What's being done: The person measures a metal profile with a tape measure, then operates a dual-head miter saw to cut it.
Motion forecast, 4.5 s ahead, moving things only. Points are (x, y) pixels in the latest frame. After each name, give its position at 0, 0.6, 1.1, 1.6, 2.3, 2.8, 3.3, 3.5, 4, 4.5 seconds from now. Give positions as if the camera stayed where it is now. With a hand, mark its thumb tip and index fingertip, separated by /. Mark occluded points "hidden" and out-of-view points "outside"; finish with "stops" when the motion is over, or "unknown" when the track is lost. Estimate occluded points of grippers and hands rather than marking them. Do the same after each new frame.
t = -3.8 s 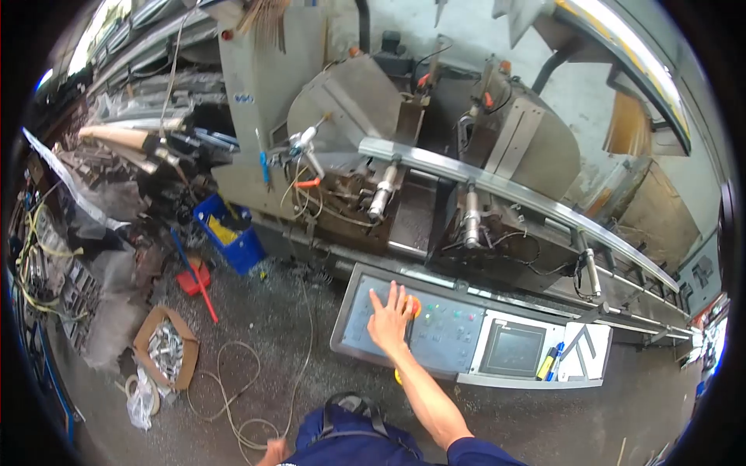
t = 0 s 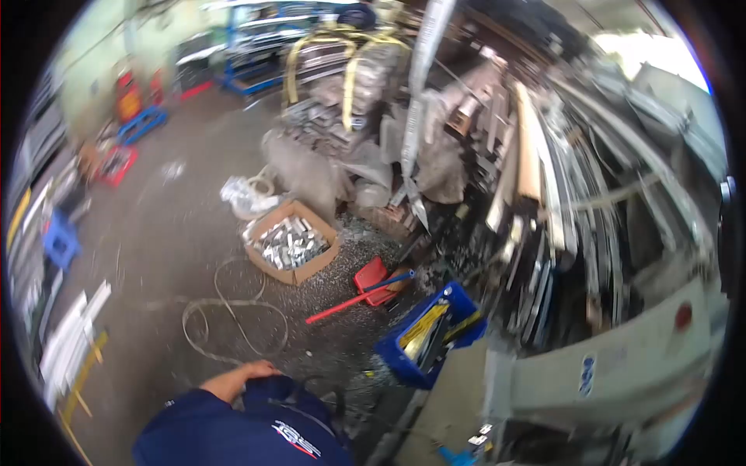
left hand: (279, 372)/(274, 370) (248, 374)/(255, 370) outside outside outside outside stops

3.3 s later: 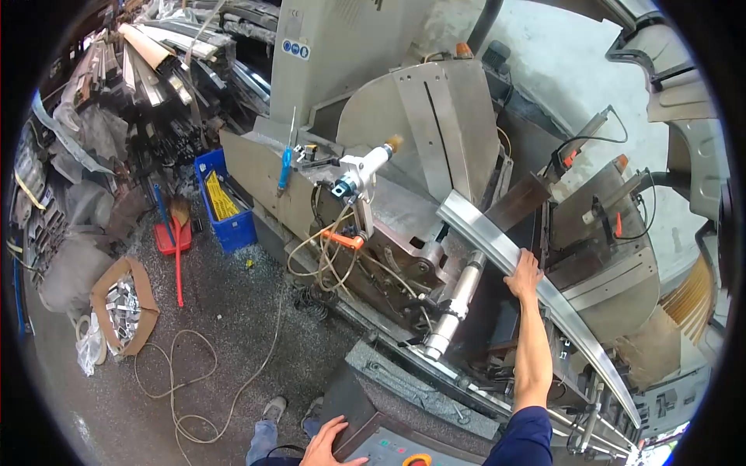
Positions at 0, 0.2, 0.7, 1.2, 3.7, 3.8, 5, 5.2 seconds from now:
long silver metal profile: (557, 308) (562, 311) (562, 308) (565, 311) (550, 263) stops
left hand: (363, 462)/(344, 426) (362, 461)/(344, 424) (359, 459)/(342, 423) (360, 459)/(343, 421) outside outside (354, 461)/(323, 438) (353, 464)/(327, 439)
right hand: (508, 279)/(523, 247) (508, 282)/(523, 250) (505, 279)/(520, 247) (506, 279)/(520, 247) outside outside outside outside

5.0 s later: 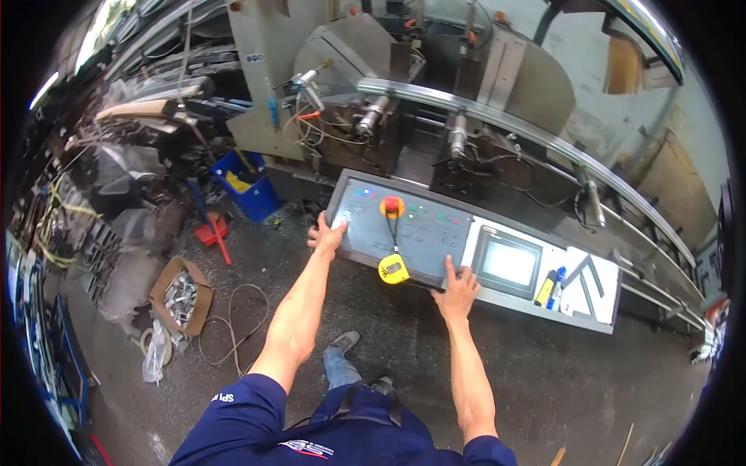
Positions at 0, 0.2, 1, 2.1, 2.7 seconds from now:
left hand: (346, 224)/(320, 212) (345, 226)/(322, 211) (344, 227)/(311, 221) stops

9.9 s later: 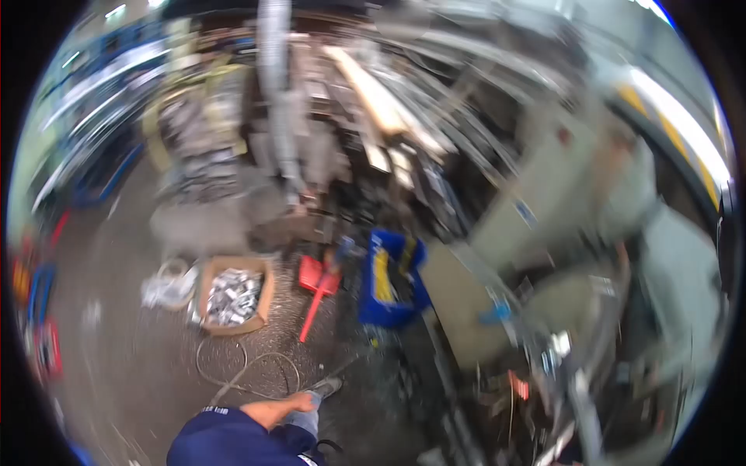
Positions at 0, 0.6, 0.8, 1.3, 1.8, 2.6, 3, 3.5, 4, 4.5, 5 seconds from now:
left hand: (327, 414)/(322, 406) outside outside outside outside outside outside outside outside stops

